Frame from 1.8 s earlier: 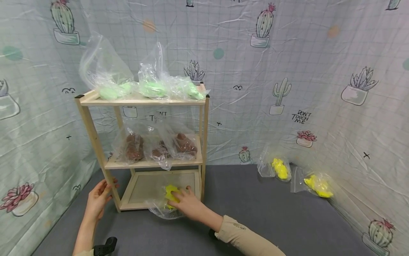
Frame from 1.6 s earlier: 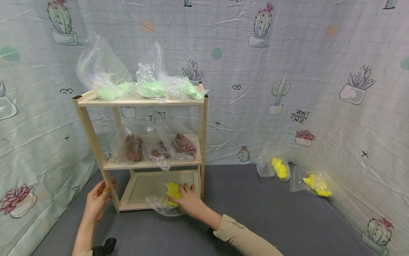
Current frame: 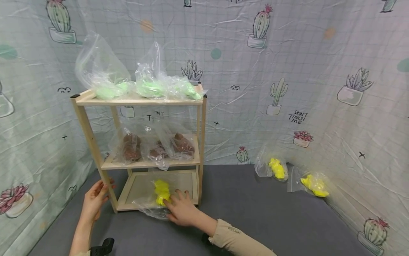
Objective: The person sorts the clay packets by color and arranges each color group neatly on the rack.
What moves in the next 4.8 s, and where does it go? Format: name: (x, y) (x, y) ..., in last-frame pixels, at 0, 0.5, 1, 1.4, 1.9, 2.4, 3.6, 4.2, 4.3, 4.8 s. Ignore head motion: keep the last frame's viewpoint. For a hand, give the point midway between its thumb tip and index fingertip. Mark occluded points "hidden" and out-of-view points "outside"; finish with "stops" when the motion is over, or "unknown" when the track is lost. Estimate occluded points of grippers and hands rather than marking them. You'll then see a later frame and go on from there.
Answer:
bag of yellow clay: (162, 192) (148, 189) (141, 188) stops
right hand: (162, 209) (146, 209) (140, 207) (154, 207) (201, 205) (255, 183) (312, 186) (312, 188) (312, 188) (308, 192)

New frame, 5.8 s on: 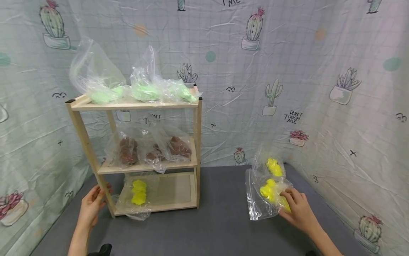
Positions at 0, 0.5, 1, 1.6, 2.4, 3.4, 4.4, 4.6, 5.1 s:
bag of yellow clay: (273, 195) (243, 194) (203, 202) (165, 196) (156, 190) (158, 191) stops
right hand: (279, 202) (253, 206) (210, 214) (173, 202) (159, 189) (156, 195) (171, 208) (192, 208) (236, 192)

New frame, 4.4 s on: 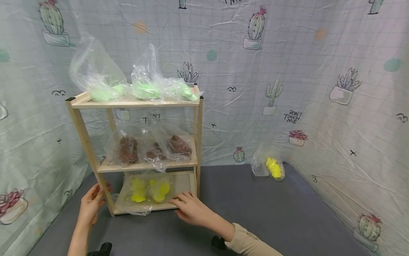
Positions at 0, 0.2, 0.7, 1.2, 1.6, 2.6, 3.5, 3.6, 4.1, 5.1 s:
bag of yellow clay: (273, 168) (273, 168) (273, 168) (273, 168) (272, 167) (274, 169) (270, 181) (270, 182) (259, 189) (231, 202)
right hand: (171, 207) (192, 207) (236, 192) (264, 178) (272, 171) (272, 183) (270, 191) (269, 191) (260, 196) (235, 215)

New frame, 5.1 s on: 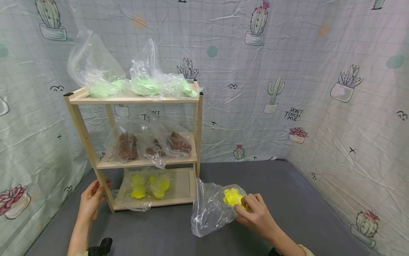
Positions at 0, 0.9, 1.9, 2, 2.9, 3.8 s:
bag of yellow clay: (231, 199) (180, 191) (179, 175) (179, 176) (180, 179) (180, 181)
right hand: (235, 212) (180, 201) (177, 178) (177, 180) (176, 195) (189, 206)

